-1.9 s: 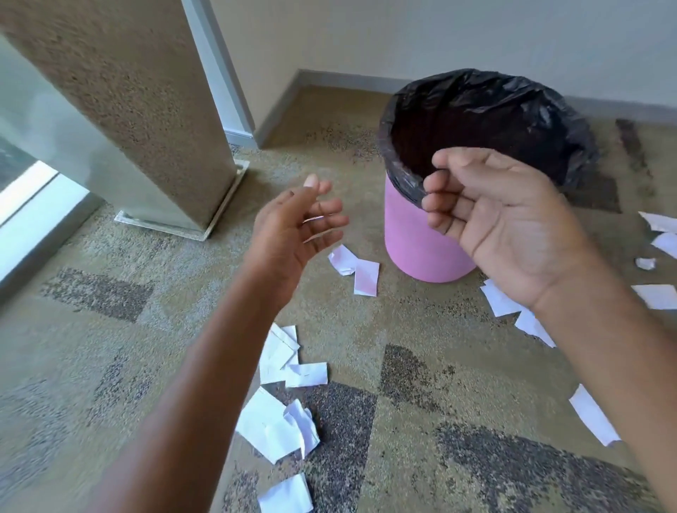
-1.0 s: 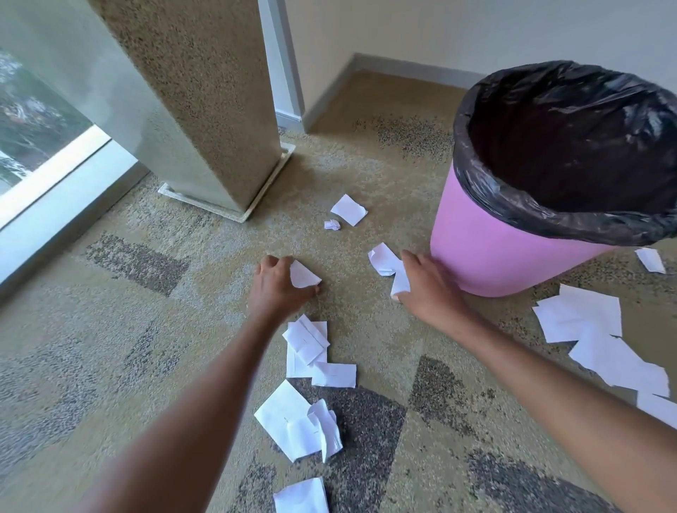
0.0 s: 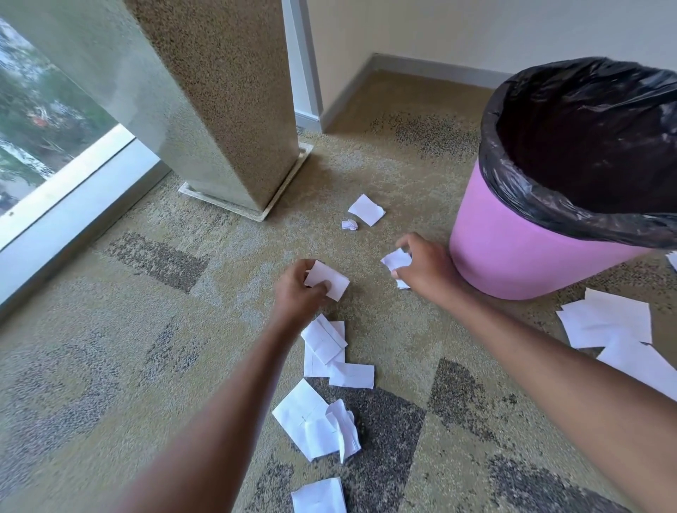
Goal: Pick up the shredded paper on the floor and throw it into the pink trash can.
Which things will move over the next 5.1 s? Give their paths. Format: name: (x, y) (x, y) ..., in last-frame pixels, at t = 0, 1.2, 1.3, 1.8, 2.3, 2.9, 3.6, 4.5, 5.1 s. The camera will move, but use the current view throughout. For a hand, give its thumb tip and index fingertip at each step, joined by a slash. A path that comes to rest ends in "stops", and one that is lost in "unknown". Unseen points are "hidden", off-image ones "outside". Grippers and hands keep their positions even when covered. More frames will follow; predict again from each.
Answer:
small folded white paper scrap: (328, 280) (570, 101) (575, 134) hidden hidden hidden hidden hidden hidden
pair of white paper scraps: (398, 263) (634, 119) (627, 140) hidden hidden hidden hidden hidden hidden
tiny crumpled paper scrap: (349, 224) (349, 224) (349, 224) (349, 224) (349, 224) (347, 234) (315, 259) (419, 164) (607, 147)
small square white paper scrap: (366, 209) (366, 209) (366, 209) (366, 209) (366, 209) (366, 209) (355, 224) (459, 195) hidden
left hand: (329, 286)/(319, 269) (564, 107)/(555, 98) (588, 100)/(557, 106) (514, 108)/(520, 95) (348, 234)/(340, 220) (352, 237)/(353, 231) (316, 261)/(318, 254) (424, 178)/(415, 153) (561, 158)/(579, 115)
right hand: (393, 276)/(399, 250) (641, 89)/(632, 79) (634, 100)/(634, 86) (611, 108)/(623, 84) (464, 172)/(451, 165) (365, 241)/(359, 235) (376, 227)/(366, 225) (456, 195)/(444, 158) (655, 149)/(672, 108)

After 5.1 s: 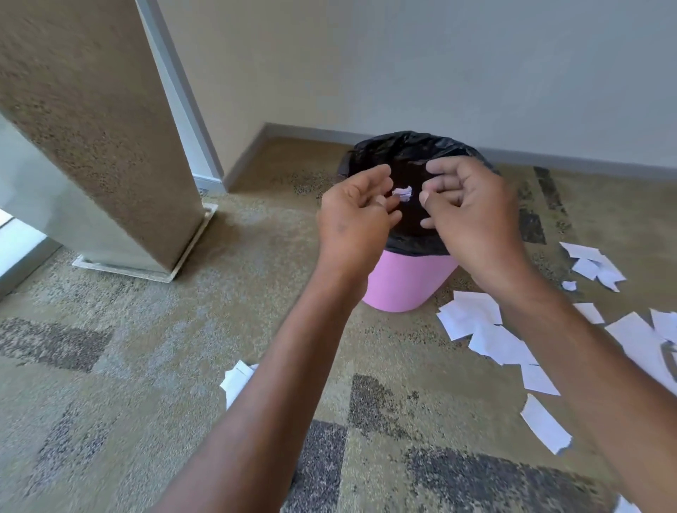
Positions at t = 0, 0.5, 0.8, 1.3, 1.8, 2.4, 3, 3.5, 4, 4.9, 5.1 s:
stack of folded white paper scraps: (237, 381) (237, 381) (237, 381) (244, 384) (235, 391) (228, 394) (254, 307) (367, 184) (418, 200) hidden hidden
small rectangular white paper scrap: (284, 413) (284, 413) (284, 413) (277, 411) (272, 406) (260, 381) (293, 291) (410, 167) (444, 196) hidden hidden
left hand: (377, 204)/(383, 175) (319, 242)/(325, 227) (244, 337)/(246, 325) (254, 394)/(226, 357) (228, 390)/(219, 387) (219, 402)/(217, 401) (254, 315)/(257, 305) (361, 196)/(343, 177) (410, 156)/(378, 173) (291, 279)/(305, 290) (248, 357)/(253, 363)
right hand: (429, 193)/(431, 167) (375, 225)/(366, 211) (296, 320)/(287, 314) (278, 411)/(278, 396) (275, 410)/(273, 395) (264, 389)/(258, 386) (291, 307)/(285, 306) (412, 187)/(406, 182) (448, 196)/(451, 178) (355, 285)/(348, 283) (310, 340)/(304, 339)

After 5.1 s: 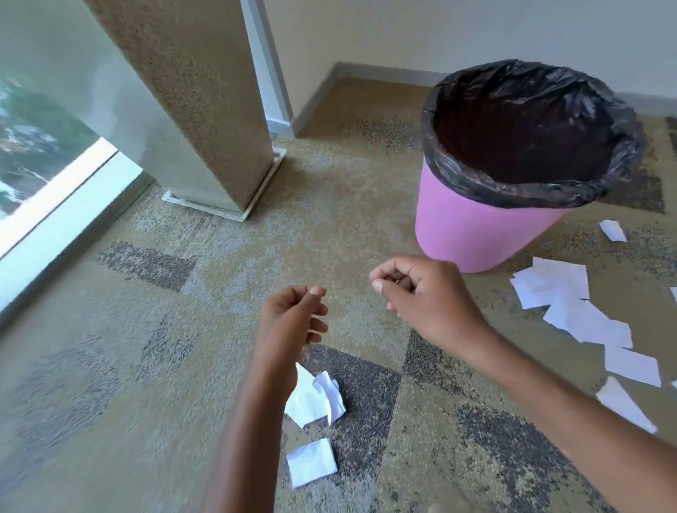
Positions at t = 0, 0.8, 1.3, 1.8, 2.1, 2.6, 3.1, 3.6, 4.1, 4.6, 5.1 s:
bunch of large and creased paper scraps: (313, 397) (313, 389) (311, 390) (315, 394) (314, 394) (316, 392) (313, 407) (300, 405) (304, 404) (323, 330) (398, 213)
folded square white paper scrap: (311, 462) (311, 462) (311, 462) (311, 462) (311, 462) (311, 462) (311, 462) (319, 461) (309, 439) (282, 367) (336, 232)
left hand: (318, 294)/(321, 301) (298, 397)/(272, 377) (296, 393)/(269, 373) (283, 383)/(272, 378) (280, 385)/(274, 381) (280, 388)/(278, 382) (305, 431)/(291, 407) (321, 476)/(302, 421) (311, 452)/(303, 433) (290, 365)/(295, 354) (354, 245)/(347, 216)
right hand: (381, 285)/(375, 283) (315, 413)/(320, 372) (324, 399)/(317, 372) (315, 417)/(316, 380) (314, 415)/(316, 386) (343, 382)/(326, 380) (294, 417)/(310, 369) (292, 406)/(299, 382) (291, 410)/(301, 394) (313, 331)/(321, 323) (388, 221)/(395, 194)

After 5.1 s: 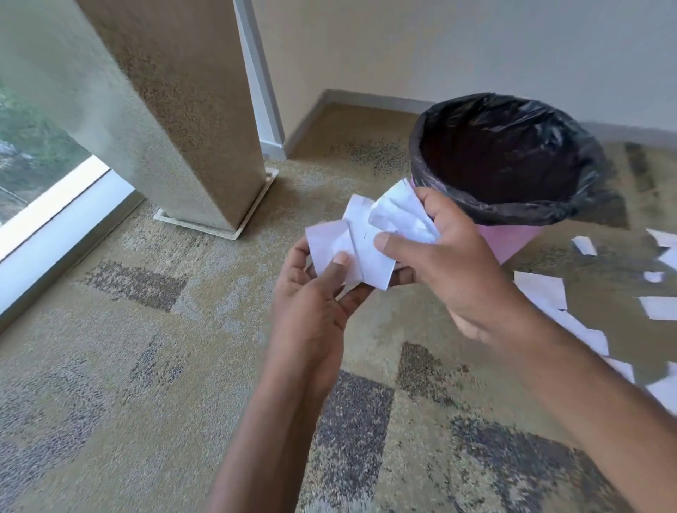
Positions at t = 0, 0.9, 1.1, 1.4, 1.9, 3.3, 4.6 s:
long torn white paper scrap: hidden (621, 416) (621, 416) (621, 416) (635, 426) outside (641, 354)
left hand: (349, 261)/(341, 234) (493, 108)/(479, 142) (531, 135)/(543, 149) (633, 234)/(639, 243) (641, 423)/(651, 399) (647, 494)/(669, 500) (644, 299)/(672, 331)
right hand: (380, 238)/(386, 213) (590, 152)/(582, 149) (638, 180)/(632, 170) outside outside outside outside

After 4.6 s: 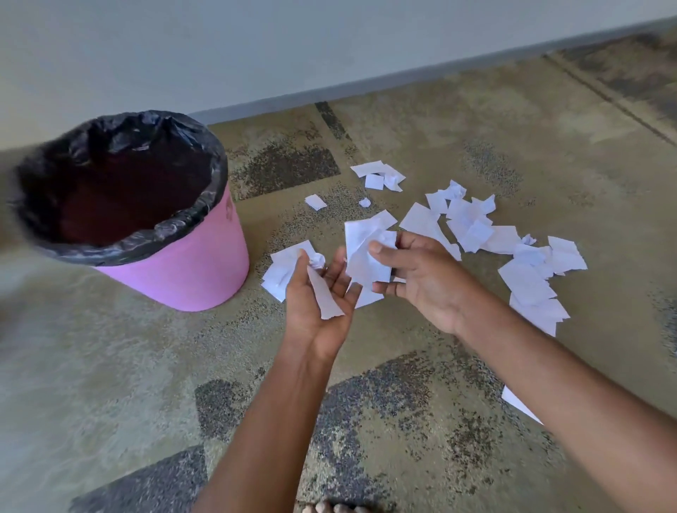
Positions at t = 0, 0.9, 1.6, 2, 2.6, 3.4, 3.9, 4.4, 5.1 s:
long torn white paper scrap: (324, 293) (133, 196) hidden hidden hidden hidden hidden hidden hidden
bunch of creased white paper scraps: (368, 252) (140, 178) hidden hidden hidden hidden hidden hidden hidden
large white paper piece with smaller scrap: (518, 404) (518, 404) (518, 404) (518, 404) (518, 404) (543, 380) (546, 357) (485, 301) (436, 262)
small crumpled paper scrap: (504, 349) (504, 349) (504, 349) (504, 349) (510, 348) hidden hidden (530, 350) (473, 309)
left hand: (307, 249)/(331, 264) (17, 139)/(107, 165) (268, 161)/(298, 170) (406, 287)/(406, 296) (511, 360)/(518, 338) (525, 349)/(516, 345) (529, 332)/(526, 332) (468, 289)/(471, 293) (413, 250)/(415, 262)
right hand: (370, 249)/(366, 249) (156, 81)/(154, 142) (352, 162)/(334, 175) (510, 243)/(500, 243) (563, 381)/(570, 373) (537, 394)/(550, 373) (538, 346)/(538, 341) (495, 293)/(492, 294) (467, 303)/(465, 286)

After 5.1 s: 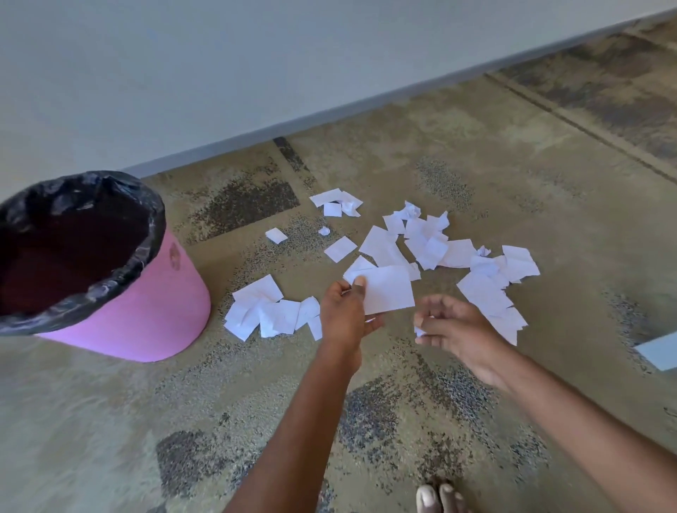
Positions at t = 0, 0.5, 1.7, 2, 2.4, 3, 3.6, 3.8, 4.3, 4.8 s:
large white paper piece with smaller scrap: (383, 288) (148, 184) hidden hidden hidden hidden hidden hidden hidden hidden
small crumpled paper scrap: (420, 332) (173, 204) hidden hidden hidden hidden hidden hidden hidden hidden
rectangular white paper scrap: (316, 328) (316, 328) (316, 328) (325, 324) (318, 329) (356, 307) (352, 309) (350, 309) (348, 311) (313, 289)
overlapping white paper scraps: (242, 317) (242, 317) (242, 317) (242, 317) (263, 316) (256, 321) (257, 322) (258, 323) (253, 329) (244, 289)
left hand: (359, 279)/(363, 290) (119, 196)/(139, 207) (237, 275)/(239, 267) (248, 321)/(244, 288) (251, 324)/(238, 301) (245, 330)/(244, 321) (263, 335)/(239, 317) (269, 335)/(242, 319) (260, 336)/(243, 328) (254, 301)/(253, 297)
right hand: (417, 326)/(415, 308) (207, 209)/(178, 183) (304, 277)/(302, 265) (328, 339)/(322, 309) (332, 333)/(324, 320) (364, 312)/(369, 304) (358, 310)/(359, 304) (354, 311)/(356, 306) (352, 313)/(353, 307) (313, 283)/(313, 283)

